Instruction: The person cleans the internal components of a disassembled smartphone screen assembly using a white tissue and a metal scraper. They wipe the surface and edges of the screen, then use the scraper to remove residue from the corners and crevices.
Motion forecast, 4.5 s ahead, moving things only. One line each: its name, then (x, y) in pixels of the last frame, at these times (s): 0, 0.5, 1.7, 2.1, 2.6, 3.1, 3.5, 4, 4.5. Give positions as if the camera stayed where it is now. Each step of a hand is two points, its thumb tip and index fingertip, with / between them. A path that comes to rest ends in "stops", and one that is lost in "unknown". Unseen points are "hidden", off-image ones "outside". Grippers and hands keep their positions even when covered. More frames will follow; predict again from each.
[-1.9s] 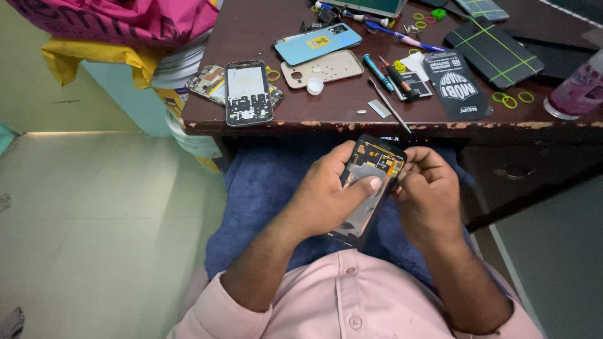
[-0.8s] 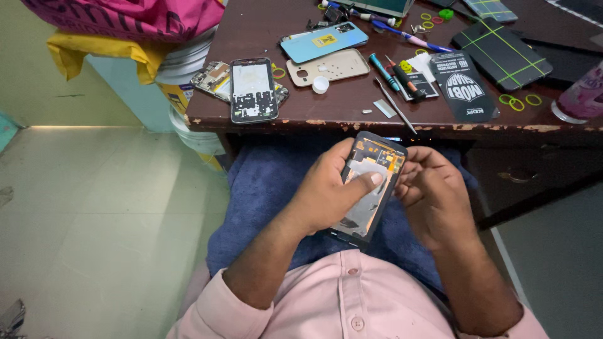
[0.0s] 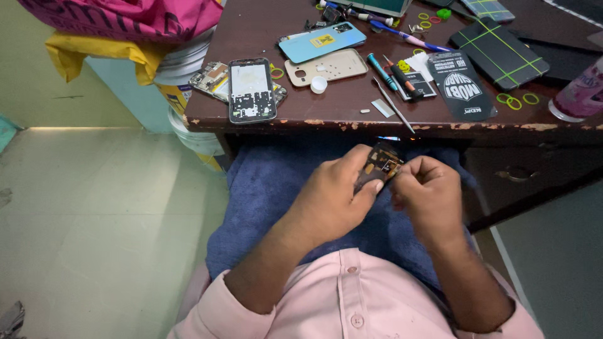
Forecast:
black smartphone screen assembly: (371, 179) (358, 175) (359, 174) (354, 170) (349, 167) (340, 162) (356, 162) (370, 163) (345, 148)
left hand: (379, 185)/(370, 163) (369, 162)/(365, 143) (371, 160)/(371, 140) (363, 155)/(363, 138) (358, 149)/(357, 131) (349, 145)/(347, 126) (366, 158)/(366, 135) (374, 175)/(368, 152) (359, 154)/(358, 134)
right hand: (402, 174)/(401, 181) (419, 178)/(411, 188) (382, 190)/(379, 179) (382, 186)/(376, 171) (395, 172)/(384, 183) (372, 195)/(369, 197) (374, 200)/(376, 201) (379, 194)/(392, 202) (386, 179)/(377, 179)

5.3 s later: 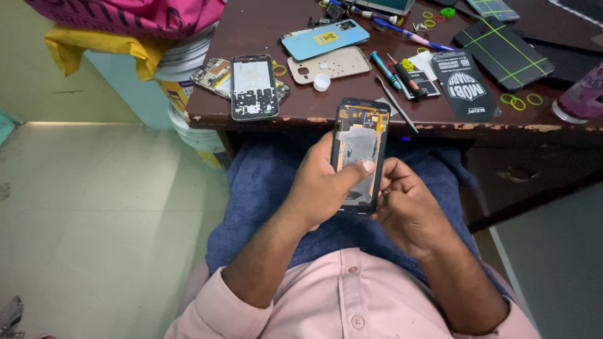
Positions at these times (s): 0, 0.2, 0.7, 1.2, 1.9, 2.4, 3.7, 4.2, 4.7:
black smartphone screen assembly: (359, 155) (358, 155) (356, 156) (344, 149) (350, 154) (350, 153) (274, 122) (282, 123) (284, 129)
left hand: (367, 164)/(371, 144) (367, 161)/(368, 140) (366, 163)/(369, 142) (357, 153)/(355, 130) (362, 162)/(362, 139) (362, 161)/(361, 137) (271, 121)/(247, 94) (279, 121)/(260, 94) (283, 125)/(268, 101)
right hand: (379, 197)/(379, 177) (377, 201)/(375, 177) (378, 193)/(377, 175) (393, 183)/(387, 185) (376, 187)/(372, 190) (393, 183)/(387, 196) (432, 100)/(433, 95) (425, 65)/(428, 58) (437, 30)/(438, 44)

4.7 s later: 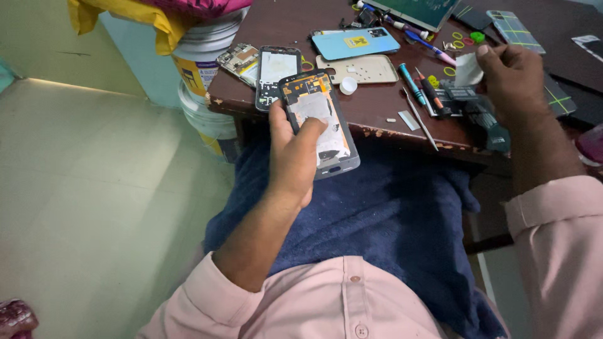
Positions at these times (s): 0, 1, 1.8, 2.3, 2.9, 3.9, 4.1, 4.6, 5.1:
black smartphone screen assembly: (318, 124) (302, 123) (302, 123) (301, 124) (317, 128) (353, 134) (362, 137) (392, 152) (401, 157)
white tissue: (468, 70) (374, 92) (368, 80) (371, 95) (376, 120) (405, 181) (410, 180) (430, 189) (437, 191)
left hand: (319, 119)/(306, 93) (302, 120)/(288, 93) (301, 120)/(288, 95) (301, 121)/(286, 95) (325, 129)/(308, 100) (366, 146)/(344, 102) (378, 151)/(360, 116) (400, 169)/(381, 115) (409, 170)/(403, 134)
right hand: (480, 47)/(477, 61) (386, 87)/(381, 85) (371, 75)/(367, 69) (346, 81)/(339, 81) (388, 111)/(384, 103) (403, 182)/(401, 170) (404, 184)/(402, 176) (416, 191)/(414, 191) (419, 193)/(416, 194)

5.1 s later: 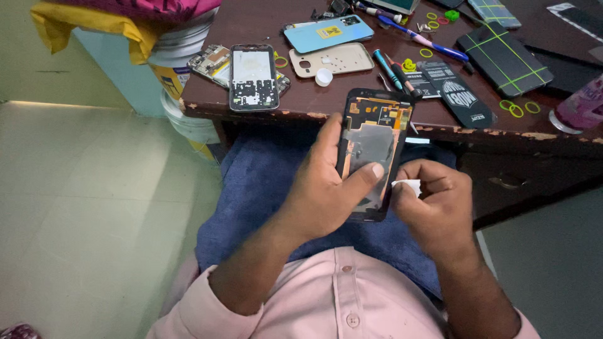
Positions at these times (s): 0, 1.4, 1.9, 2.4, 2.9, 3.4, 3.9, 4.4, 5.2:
black smartphone screen assembly: (371, 154) (377, 174) (341, 138) (345, 141) (366, 156) (335, 130) (331, 127) (328, 125) (360, 144)
white tissue: (408, 186) (421, 168) (382, 194) (382, 195) (402, 181) (379, 199) (375, 171) (369, 190) (373, 213)
left hand: (380, 167)/(372, 130) (386, 193)/(382, 142) (361, 149)/(346, 111) (362, 155)/(347, 113) (378, 171)/(369, 129) (354, 140)/(333, 102) (350, 138)/(330, 103) (348, 136)/(323, 94) (371, 162)/(362, 128)
right hand: (397, 187)/(393, 189) (415, 166)/(410, 171) (374, 195)/(372, 201) (374, 198)/(373, 198) (393, 180)/(392, 183) (377, 184)/(372, 185) (384, 171)/(385, 159) (379, 184)/(373, 175) (377, 197)/(373, 192)

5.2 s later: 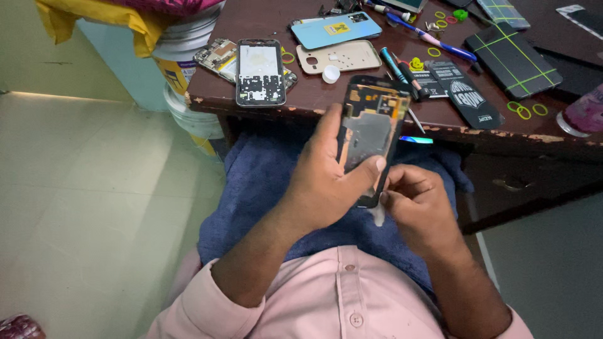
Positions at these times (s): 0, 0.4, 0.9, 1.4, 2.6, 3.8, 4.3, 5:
black smartphone screen assembly: (367, 141) (365, 140) (363, 139) (364, 139) (377, 151) (347, 132) (374, 154) (381, 177)
white tissue: (378, 212) (377, 210) (380, 211) (376, 211) (404, 182) (365, 216) (414, 170) (410, 184)
left hand: (379, 160)/(370, 125) (379, 155)/(366, 122) (380, 154)/(368, 113) (379, 154)/(365, 116) (389, 166)/(382, 125) (363, 144)/(348, 106) (384, 164)/(383, 133) (394, 163)/(400, 157)
right hand: (382, 196)/(378, 191) (381, 198)/(382, 188) (384, 196)/(384, 188) (383, 200)/(379, 186) (411, 169)/(409, 163) (367, 206)/(356, 199) (434, 162)/(429, 161) (421, 169)/(420, 166)

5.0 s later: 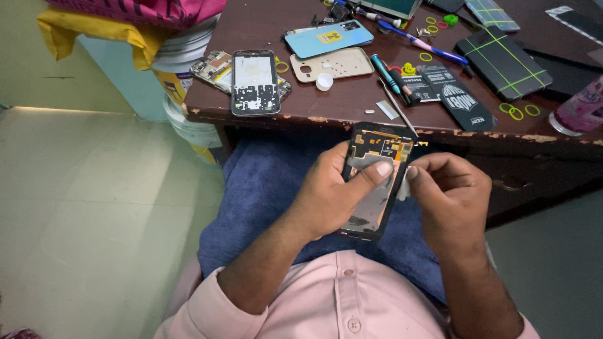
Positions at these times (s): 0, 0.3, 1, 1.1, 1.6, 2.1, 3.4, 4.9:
black smartphone screen assembly: (374, 181) (373, 183) (372, 200) (372, 201) (370, 206) (359, 211) (359, 211) (362, 227)
white tissue: (404, 186) (402, 187) (418, 189) (418, 189) (422, 188) (408, 190) (428, 192) (423, 198)
left hand: (386, 167)/(392, 160) (386, 170)/(392, 160) (388, 193)/(388, 185) (389, 193)/(390, 186) (390, 199)/(389, 189) (382, 209)/(380, 199) (380, 209)/(378, 197) (387, 233)/(394, 206)
right hand: (414, 171)/(413, 169) (411, 171)/(410, 168) (426, 168)/(420, 161) (427, 169)/(423, 162) (431, 177)/(424, 165) (409, 184)/(407, 173) (434, 195)/(424, 182) (414, 210)/(408, 204)

